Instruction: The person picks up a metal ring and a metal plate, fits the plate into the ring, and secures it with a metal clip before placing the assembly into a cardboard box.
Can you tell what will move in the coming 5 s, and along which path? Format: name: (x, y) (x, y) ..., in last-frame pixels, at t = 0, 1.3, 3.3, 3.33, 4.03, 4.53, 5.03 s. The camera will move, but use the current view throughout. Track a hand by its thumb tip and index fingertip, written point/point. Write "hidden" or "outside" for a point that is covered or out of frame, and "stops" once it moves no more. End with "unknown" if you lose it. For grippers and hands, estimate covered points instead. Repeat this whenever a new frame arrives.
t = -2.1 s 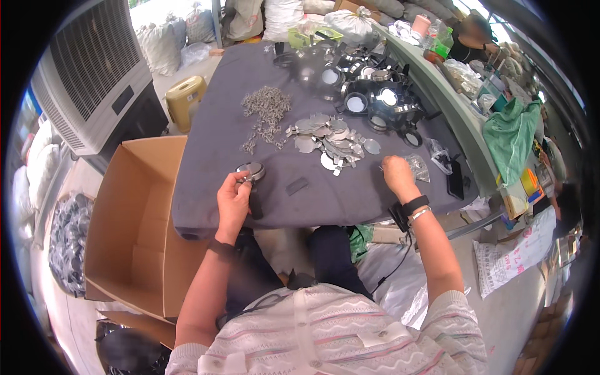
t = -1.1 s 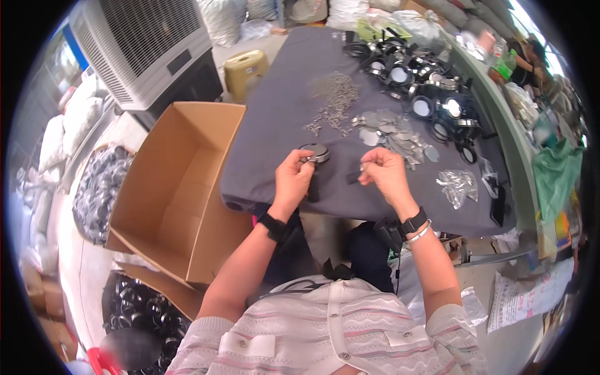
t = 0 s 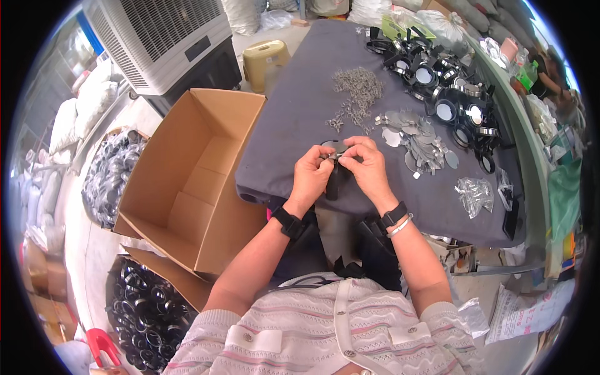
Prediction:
metal ring with black handle and lid: (332, 152) (334, 155) (332, 162) (333, 160) (351, 148) hidden hidden
small black rectangular tool: (375, 176) (375, 176) (341, 164) (342, 164) (369, 182) (372, 181) (366, 182)
left hand: (329, 158)/(333, 154) (320, 158)/(316, 158) (333, 172)/(324, 163) (332, 172)/(324, 163) (339, 130)/(334, 138) (353, 82)/(343, 73) (154, 293)/(157, 296)
right hand: (343, 158)/(346, 156) (368, 168)/(366, 155) (335, 167)/(341, 160) (336, 167)/(343, 160) (362, 181)/(369, 181) (365, 180)/(371, 179) (367, 182)/(373, 181)

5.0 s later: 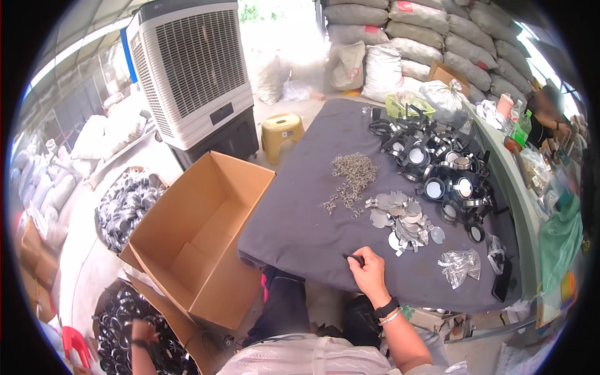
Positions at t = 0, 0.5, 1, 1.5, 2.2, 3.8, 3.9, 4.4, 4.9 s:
small black rectangular tool: (355, 259) (358, 260) (361, 260) (359, 256) (375, 251) hidden hidden (360, 260) (360, 260)
metal ring with black handle: hidden hidden hidden hidden (132, 297) (325, 230) stops
left hand: (153, 315)/(156, 319) (184, 350)/(187, 353) (189, 358)/(187, 358) (191, 370)/(189, 369) (146, 311)/(148, 316) (327, 241)/(324, 223) (326, 242)/(323, 224) (326, 246)/(322, 224) (328, 249)/(324, 227)
right hand: (356, 259)/(362, 258) (355, 261)/(362, 259) (357, 260)/(364, 259) (358, 257)/(363, 256) (372, 250)/(373, 247) (340, 210)/(336, 204) (340, 210)/(333, 205) (394, 200)/(393, 197) (387, 207)/(386, 201)

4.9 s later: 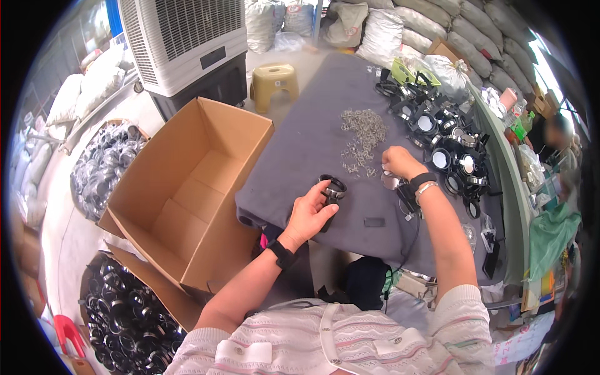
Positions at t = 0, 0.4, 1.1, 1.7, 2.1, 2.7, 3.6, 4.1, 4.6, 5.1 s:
round metal plate with tab: hidden (403, 162) (385, 178) (331, 185) (330, 185) (330, 180) stops
left hand: (333, 208)/(328, 183) (331, 204)/(326, 180) (332, 203)/(323, 173) (333, 205)/(327, 175) (334, 205)/(328, 176) (336, 205)/(334, 185) (327, 193)/(332, 186) stops
right hand: (387, 167)/(385, 161) (407, 174)/(410, 171) (385, 187)/(387, 185) (340, 191)/(340, 187) (342, 192)/(341, 187) (342, 195)/(341, 190) (356, 178)/(360, 174) (359, 193)/(356, 182) (366, 189)/(365, 188) (365, 187)/(364, 185)

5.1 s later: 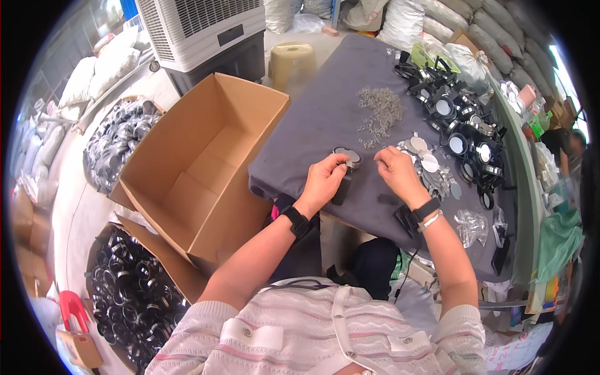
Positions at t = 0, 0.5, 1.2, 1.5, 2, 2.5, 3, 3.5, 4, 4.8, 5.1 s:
metal ring with black handle: (347, 158) (345, 159) (342, 157) (341, 159) (335, 158) (341, 155) (348, 160) (343, 160) (344, 159) (345, 163) (348, 164)
small metal spring clip: (377, 161) (348, 166) (340, 163) hidden hidden hidden hidden hidden hidden hidden hidden
thin metal pin: hidden hidden hidden hidden hidden hidden (436, 192) (350, 168) (345, 166) hidden hidden
left hand: (342, 165)/(348, 161) (341, 165)/(347, 160) (339, 167)/(343, 159) (334, 166)/(339, 160) (328, 165)/(332, 160) (331, 159)/(336, 154) (344, 166)/(346, 161) (338, 165)/(340, 161) (338, 163)/(341, 161) (337, 165)/(333, 159) (338, 166)/(334, 164)
right hand: (381, 164)/(379, 162) (354, 170)/(358, 170) (347, 165)/(351, 164) (376, 180)/(379, 177) (450, 219)/(450, 217) (447, 216)/(449, 214) (433, 203)/(435, 198) (356, 165)/(355, 166) (348, 167)/(347, 169) (381, 200)/(383, 190) (388, 206)/(389, 195)

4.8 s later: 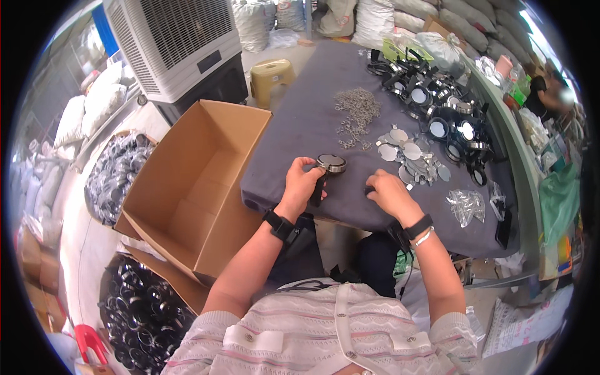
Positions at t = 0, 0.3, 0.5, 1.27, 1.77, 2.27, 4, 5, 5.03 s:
small black rectangular tool: (369, 191) (372, 194) (369, 183) (343, 169) (333, 162) (376, 192) (388, 196) (376, 191) (376, 191)
metal ring with black handle: (330, 165) (333, 165) (340, 174) (338, 180) (338, 178) (350, 163) hidden hidden hidden
round metal plate with tab: (330, 160) (333, 161) (342, 171) hidden hidden hidden hidden hidden hidden
left hand: (322, 168)/(318, 164) (323, 168)/(320, 168) (325, 171)/(322, 173) (332, 183)/(327, 179) (330, 180)/(322, 175) (339, 148)/(334, 156) (232, 330)/(235, 329) (172, 314)/(173, 318) (164, 309)/(166, 313)
right hand: (371, 195)/(371, 185) (378, 200)/(378, 189) (366, 193)/(366, 185) (340, 176)/(341, 168) (330, 172)/(333, 166) (367, 191)/(373, 193) (380, 196)/(386, 197) (371, 187)/(375, 181) (371, 188)/(375, 182)

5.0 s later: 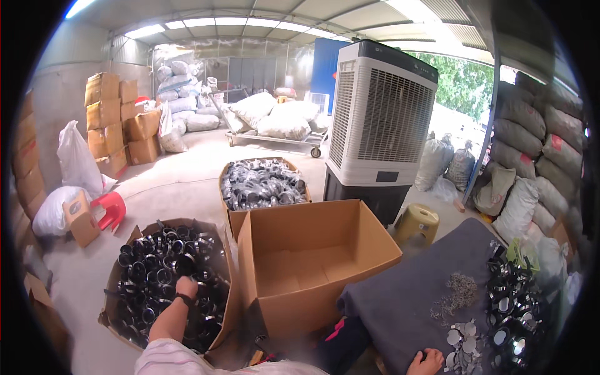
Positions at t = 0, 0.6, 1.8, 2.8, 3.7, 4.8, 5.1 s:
metal ring with black handle: (186, 265) (396, 299) (414, 317) stops
round metal plate with tab: hidden hidden (470, 340) (467, 341) (419, 315) stops
left hand: (197, 285)/(193, 288) (389, 310)/(385, 308) (407, 331)/(415, 315) (407, 331)/(415, 314) (407, 333)/(418, 310) (409, 327)/(418, 320) (409, 322)/(414, 321)
right hand: (423, 352)/(429, 349) (380, 337)/(387, 333) (461, 350)/(463, 347) (459, 350)/(462, 350) (419, 323)/(421, 321) (416, 326)/(419, 324) (430, 322)/(431, 323)

